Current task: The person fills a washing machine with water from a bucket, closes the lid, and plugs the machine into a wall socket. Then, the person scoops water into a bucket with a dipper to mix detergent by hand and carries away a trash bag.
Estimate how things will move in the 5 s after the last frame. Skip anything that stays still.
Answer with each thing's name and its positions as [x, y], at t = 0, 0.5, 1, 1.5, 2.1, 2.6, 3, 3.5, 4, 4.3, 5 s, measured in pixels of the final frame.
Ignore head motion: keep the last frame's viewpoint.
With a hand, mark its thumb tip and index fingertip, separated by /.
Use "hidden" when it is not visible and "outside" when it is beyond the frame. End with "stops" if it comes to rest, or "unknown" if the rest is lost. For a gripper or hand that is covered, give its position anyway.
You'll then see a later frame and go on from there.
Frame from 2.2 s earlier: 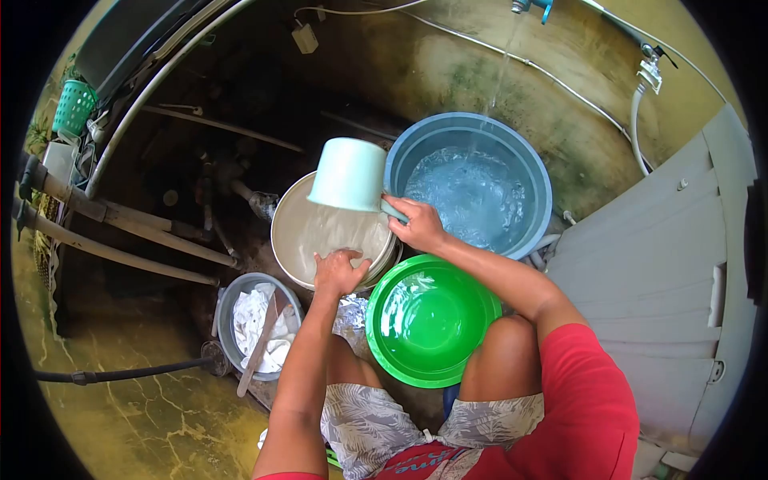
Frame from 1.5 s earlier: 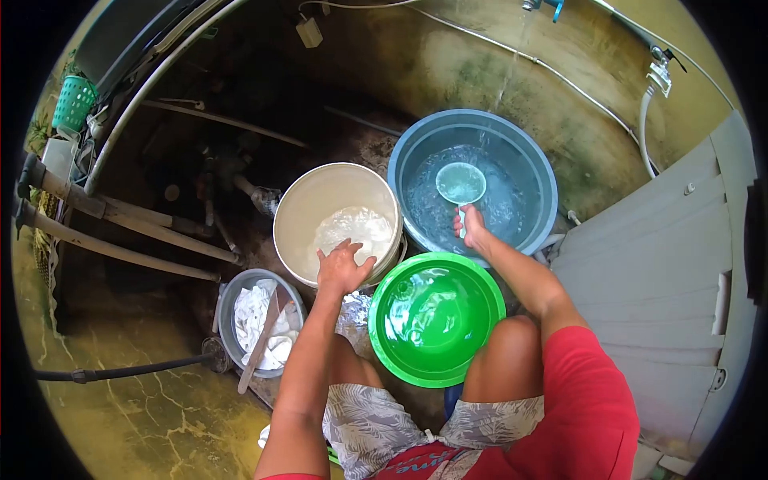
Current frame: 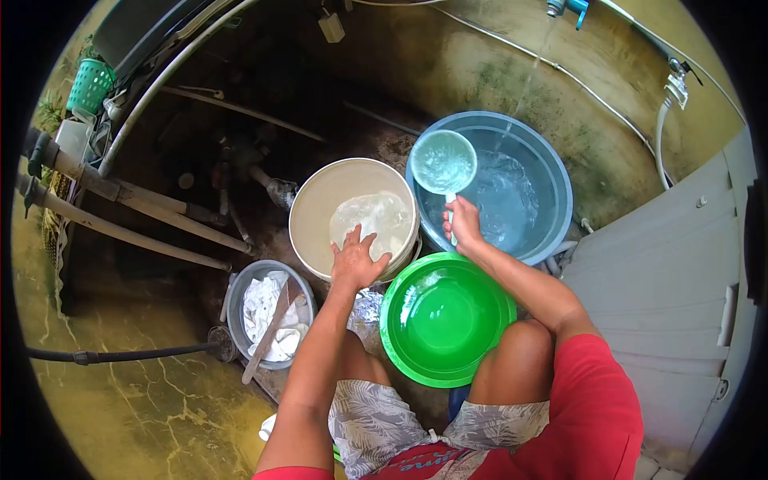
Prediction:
mint green plastic dipper: [443, 163] [404, 155] [476, 192] [398, 156] [491, 186] [450, 161] [387, 157] [476, 199] [416, 157] [392, 152] [470, 188]
right hand: [449, 205]/[445, 205] [437, 200]/[435, 178] [479, 213]/[478, 215] [423, 208]/[421, 189] [489, 212]/[494, 204] [454, 204]/[451, 202] [427, 208]/[420, 184] [479, 220]/[477, 221] [438, 206]/[432, 191] [430, 203]/[427, 179] [473, 215]/[470, 215]

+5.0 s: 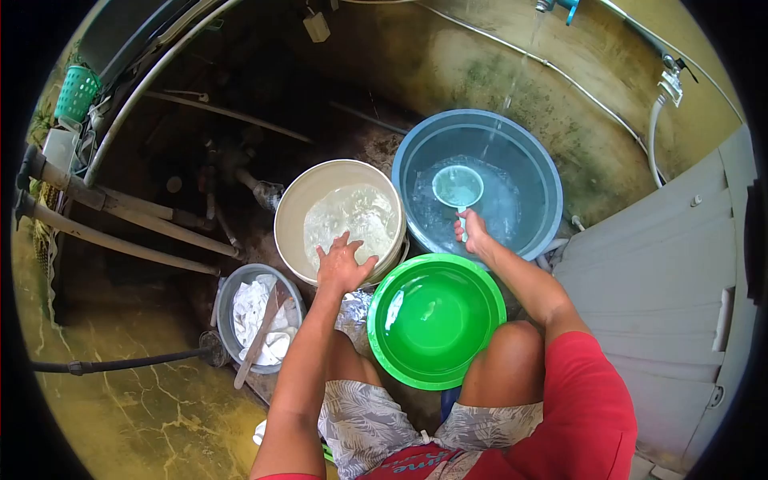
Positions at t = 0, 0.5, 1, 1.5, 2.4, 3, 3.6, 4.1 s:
mint green plastic dipper: [457, 187] [371, 154] [489, 171] [443, 179] [491, 174] [432, 161] [425, 142] [441, 201]
right hand: [461, 215]/[458, 215] [409, 207]/[405, 185] [490, 203]/[499, 189] [449, 213]/[447, 213] [488, 205]/[495, 193] [440, 206]/[434, 199] [448, 189]/[451, 167] [449, 223]/[448, 225]

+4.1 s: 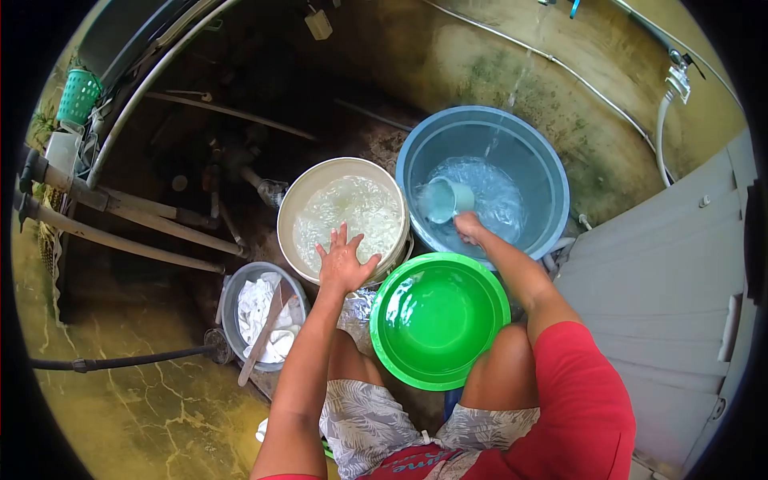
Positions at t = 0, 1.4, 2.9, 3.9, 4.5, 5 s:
mint green plastic dipper: [446, 199] [494, 168] [366, 139] [441, 169] [379, 152] [491, 187]
right hand: [454, 221]/[453, 223] [495, 205]/[503, 188] [407, 199]/[394, 171] [450, 214]/[447, 214] [418, 228]/[409, 194] [455, 346]/[479, 307]

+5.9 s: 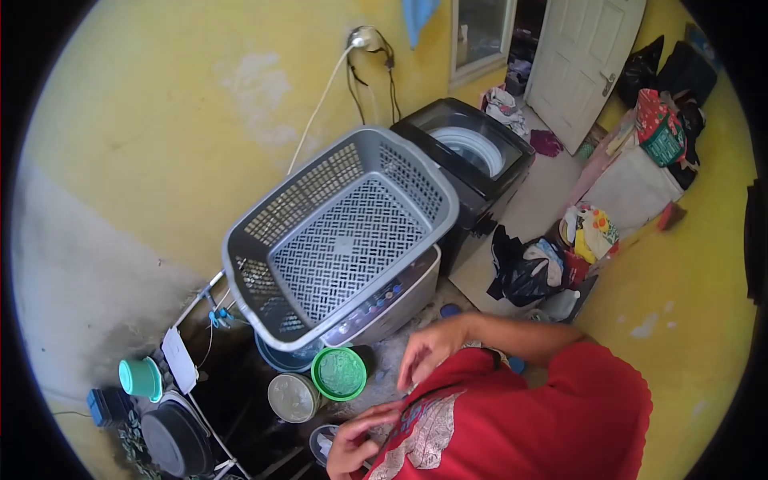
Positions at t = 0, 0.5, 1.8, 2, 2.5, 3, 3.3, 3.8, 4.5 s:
left hand: [393, 437]/[401, 416] [575, 159]/[579, 162] [407, 345]/[399, 343] [412, 370]/[406, 373] [460, 310]/[460, 318] [477, 270]/[472, 282] [470, 272]/[464, 285] [477, 275]/[473, 286] [478, 261]/[478, 273]
right hand: [420, 384]/[402, 388] [505, 255]/[484, 260] [497, 310]/[497, 299] [523, 292]/[522, 301] [555, 274]/[552, 280] [581, 228]/[573, 225] [575, 229]/[569, 227] [575, 236]/[570, 234] [570, 215]/[567, 217]

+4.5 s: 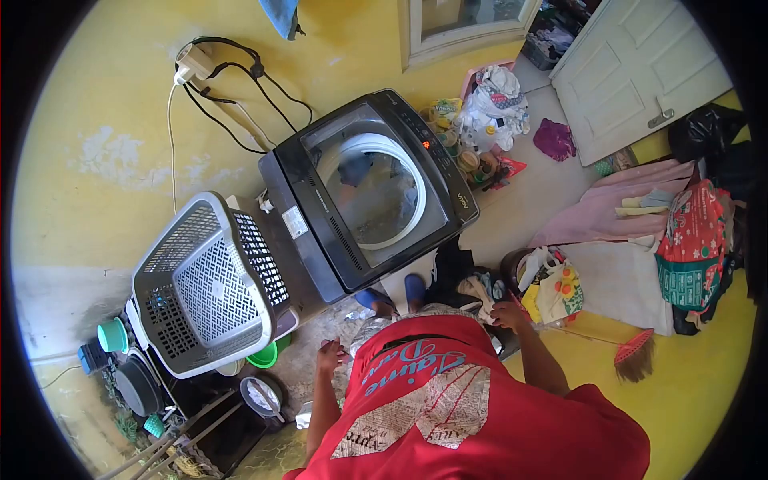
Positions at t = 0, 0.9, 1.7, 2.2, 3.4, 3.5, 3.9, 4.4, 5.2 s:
left hand: [338, 339]/[341, 345] [340, 337]/[343, 345] [343, 341]/[347, 348] [342, 337]/[346, 345] [344, 340]/[348, 347] [344, 341]/[348, 348] [343, 341]/[348, 348] [341, 338]/[346, 344] [316, 364]/[312, 365]
right hand: [492, 313]/[490, 309] [490, 309]/[489, 306] [490, 306]/[489, 306] [488, 308]/[487, 307] [486, 308]/[484, 307] [485, 308]/[484, 308] [484, 308]/[482, 306] [485, 312]/[484, 313] [488, 299]/[493, 293]

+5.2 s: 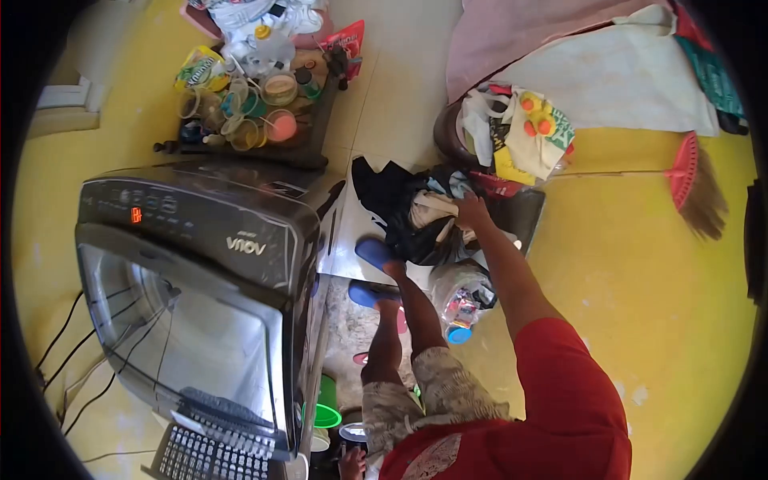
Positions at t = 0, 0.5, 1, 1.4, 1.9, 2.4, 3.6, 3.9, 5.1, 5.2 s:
black plastic trash bag: [434, 218] [442, 223] [505, 373] hidden hidden hidden hidden hidden hidden hidden
left hand: [357, 449]/[355, 446] [357, 443]/[349, 437] [371, 437]/[352, 412] unknown
right hand: [459, 221]/[458, 206] [443, 255]/[448, 245] [599, 363]/[604, 348] unknown

